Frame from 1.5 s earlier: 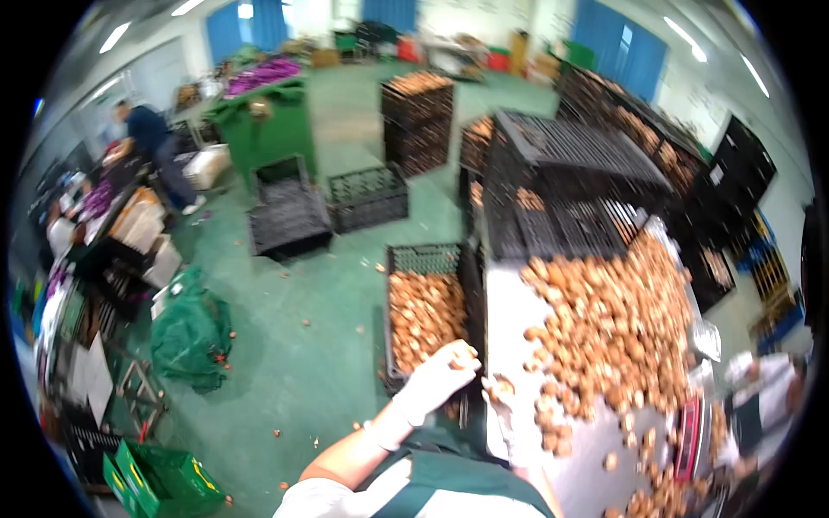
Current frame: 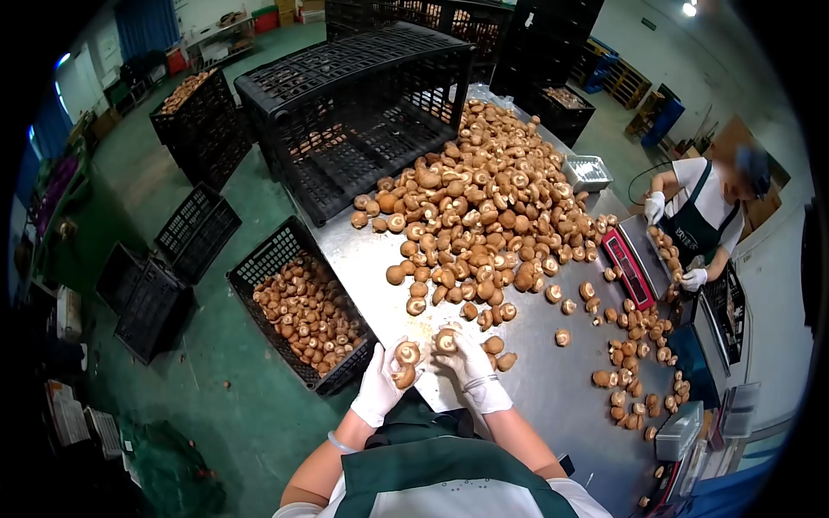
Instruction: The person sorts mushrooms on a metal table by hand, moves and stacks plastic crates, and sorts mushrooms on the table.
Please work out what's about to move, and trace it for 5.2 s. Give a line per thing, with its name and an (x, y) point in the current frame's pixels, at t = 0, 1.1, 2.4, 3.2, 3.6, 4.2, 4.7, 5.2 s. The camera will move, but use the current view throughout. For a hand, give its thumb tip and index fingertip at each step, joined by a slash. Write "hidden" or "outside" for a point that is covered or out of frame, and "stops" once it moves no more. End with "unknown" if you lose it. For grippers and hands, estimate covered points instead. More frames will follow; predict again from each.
brown mushroom: (446, 342) (564, 337) hidden hidden hidden hidden hidden hidden
handful of brown mushrooms: hidden (510, 358) (510, 358) (442, 340) hidden hidden hidden hidden
left hand: (376, 344)/(405, 339) (461, 352)/(458, 333) (343, 329)/(327, 306) (429, 361)/(431, 337) (315, 296)/(305, 280) (485, 185)/(482, 163) (502, 186)/(503, 179) (511, 226)/(518, 213)
right hand: (453, 336)/(440, 330) (582, 342)/(572, 340) (569, 329)/(564, 323) (429, 352)/(438, 330) (420, 329)/(414, 314) (580, 191)/(584, 186) (541, 191)/(546, 183) (537, 240)/(545, 224)

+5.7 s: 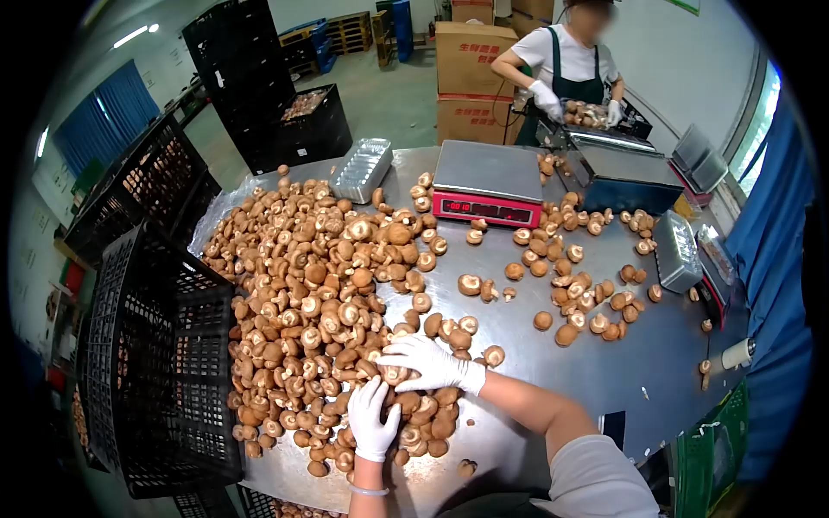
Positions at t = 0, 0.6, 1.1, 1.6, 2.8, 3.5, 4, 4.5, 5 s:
brown mushroom: hidden hidden hidden (415, 486) (415, 486) (415, 486) (398, 495) outside outside
handful of brown mushrooms: hidden hidden hidden hidden hidden hidden (426, 458) outside outside
left hand: (398, 405)/(385, 385) (434, 471)/(410, 452) (421, 488)/(387, 480) (423, 487)/(390, 477) (397, 463)/(374, 449) outside (394, 504)/(395, 487) outside outside
right hand: (398, 387)/(381, 359) (436, 453)/(412, 435) (468, 453)/(446, 426) (505, 305)/(505, 296) (430, 424)/(410, 410) (394, 422)/(391, 399) (426, 457)/(400, 436) outside outside

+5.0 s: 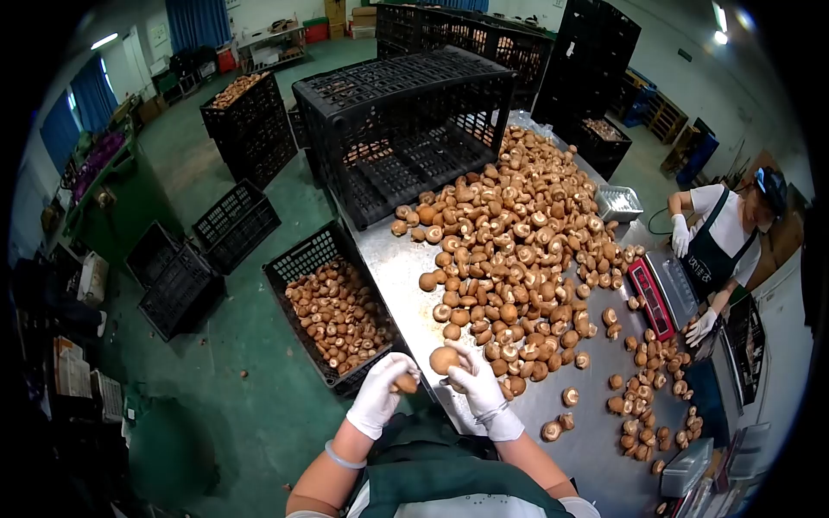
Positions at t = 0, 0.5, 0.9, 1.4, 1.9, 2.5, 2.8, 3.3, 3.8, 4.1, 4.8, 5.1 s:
brown mushroom: (405, 382) (408, 364) (409, 365) hidden hidden hidden hidden hidden hidden hidden hidden hidden
handful of brown mushrooms: (446, 363) (447, 391) (429, 396) (447, 396) (463, 393) (480, 377) (585, 376) hidden hidden hidden hidden hidden
brown mushroom: (427, 281) (427, 281) (427, 281) (427, 281) (426, 278) (473, 368) hidden hidden hidden hidden hidden hidden
pair of brown mushrooms: hidden hidden hidden hidden hidden hidden hidden hidden hidden hidden (542, 373) (432, 368)
left hand: (405, 363)/(409, 366) (387, 360)/(404, 346) (411, 375)/(407, 350) (337, 329)/(317, 315) (429, 285)/(423, 265) (469, 372)/(475, 356) (460, 368)/(464, 356) (465, 383)/(471, 377) (488, 385)/(498, 389) (405, 340)/(418, 336) (452, 364)/(466, 367) (412, 346)/(437, 350)
right hand: (446, 371)/(448, 343) (458, 376)/(437, 363) (435, 383)/(425, 373) (452, 383)/(436, 375) (469, 376)/(449, 374) (505, 368)/(474, 357) (606, 380)/(596, 368) (560, 399)/(576, 385) (552, 385)/(548, 377) (541, 417)/(567, 395) (529, 385)/(543, 365) (506, 361)/(520, 334)

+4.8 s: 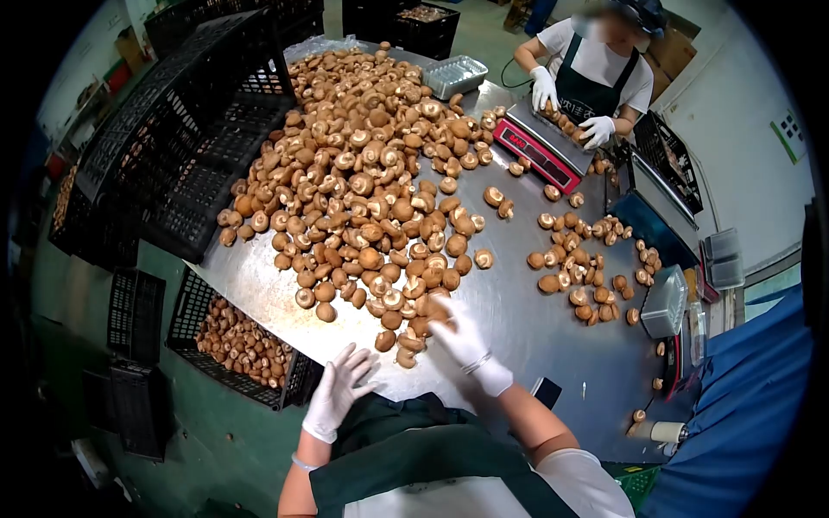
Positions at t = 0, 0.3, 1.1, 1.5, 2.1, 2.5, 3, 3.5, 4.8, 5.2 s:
pair of brown mushrooms: (435, 308) (319, 368) hidden hidden hidden hidden hidden hidden hidden hidden
brown mushroom: hidden (408, 359) (408, 359) (408, 359) (408, 359) (372, 353) hidden hidden hidden hidden
handful of brown mushrooms: hidden hidden (489, 317) (461, 337) (455, 343) (467, 333) (419, 332) (387, 353) (437, 331) (446, 329)
left hand: (325, 362)/(352, 346) (286, 362)/(314, 346) (380, 352)/(369, 329) (390, 353)/(384, 329) (363, 354)/(356, 338) (374, 360)/(368, 341) (364, 359)/(356, 337) (348, 336)/(352, 316) (394, 333)/(386, 310) (393, 337)/(389, 315)
right hand: (428, 329)/(432, 300) (391, 315)/(388, 281) (489, 317)/(488, 304) (456, 332)/(462, 318) (448, 363)/(448, 331) (485, 317)/(456, 316) (445, 310)/(406, 309) (409, 327)/(378, 330) (436, 330)/(434, 310) (452, 324)/(440, 301)

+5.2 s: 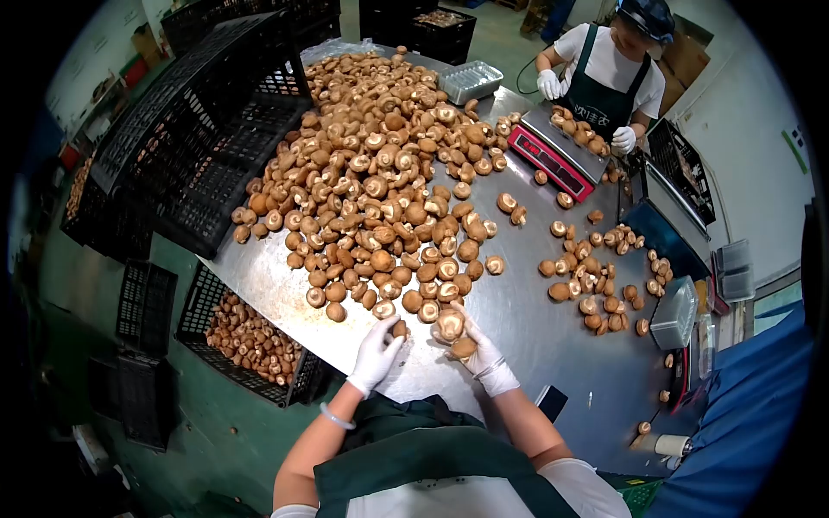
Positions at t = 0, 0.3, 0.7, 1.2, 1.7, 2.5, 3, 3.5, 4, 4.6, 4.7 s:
handful of brown mushrooms: (455, 333) (427, 307) (412, 301) (423, 330) (435, 338) hidden hidden hidden hidden hidden hidden
brown mushroom: (399, 330) (377, 330) hidden hidden hidden hidden hidden hidden hidden hidden hidden
brown mushroom: (383, 310) (383, 310) (383, 310) (385, 311) (347, 321) hidden hidden hidden hidden hidden hidden
handful of brown mushrooms: (512, 208) (512, 208) (512, 208) (512, 208) (512, 208) (512, 208) (512, 208) (507, 202) (469, 241) (388, 341) (368, 354)
left hand: (401, 339)/(398, 317) (364, 333)/(378, 319) (255, 347)/(264, 334) (384, 333)/(380, 316) (342, 320)/(344, 308) (449, 325)/(454, 288) (400, 340)/(397, 310) (385, 340)/(374, 312) (385, 337)/(376, 311) (370, 336)/(390, 329) (353, 340)/(377, 333)
right hand: (460, 328)/(449, 305) (419, 302)/(418, 278) (407, 317)/(408, 295) (439, 302)/(412, 309) (435, 310)/(416, 316) (439, 226)/(447, 215) (428, 299)/(436, 282) (501, 210)/(508, 194) (468, 250)/(463, 234) (388, 342)/(387, 314) (376, 360)/(370, 328)

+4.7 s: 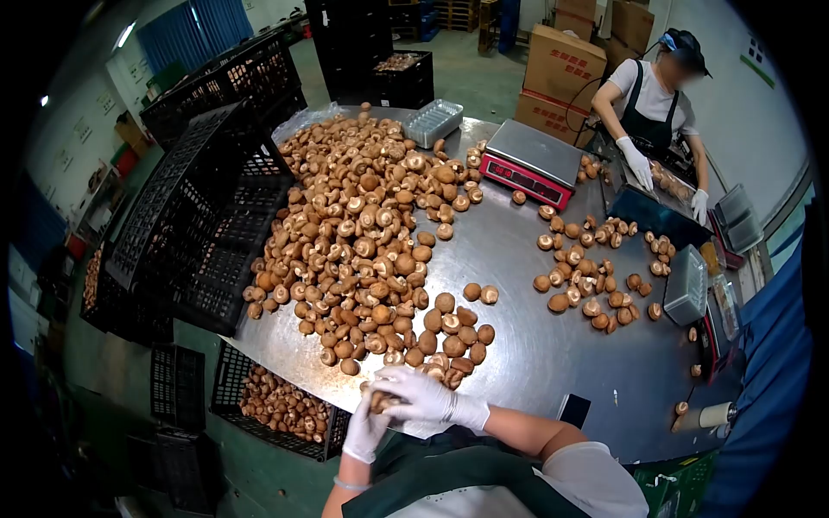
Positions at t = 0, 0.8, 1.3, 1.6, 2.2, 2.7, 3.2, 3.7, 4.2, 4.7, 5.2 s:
pair of brown mushrooms: hidden hidden (398, 361) (395, 359) (380, 371) (365, 368) (317, 370) hidden hidden hidden hidden
pair of brown mushrooms: hidden hidden hidden hidden (400, 263) (408, 290) (394, 369) (589, 255) hidden hidden hidden
left hand: (364, 389)/(386, 379) (378, 378)/(371, 358) (379, 365)/(392, 353) (377, 363)/(394, 355) (362, 362)/(377, 350) (344, 363)/(356, 349) (305, 383)/(310, 364) (275, 407)/(282, 394) (381, 382)/(389, 375) (422, 354)/(427, 333) (393, 346)/(408, 345)
right hand: (387, 403)/(377, 376) (435, 316)/(436, 296) (430, 322)/(425, 310) (435, 304)/(421, 310) (400, 277)/(399, 258) (421, 281)/(401, 282) (395, 348)/(376, 351) (607, 257)/(587, 253) (449, 323)/(446, 299) (461, 333)/(455, 320) (469, 316)/(454, 324)

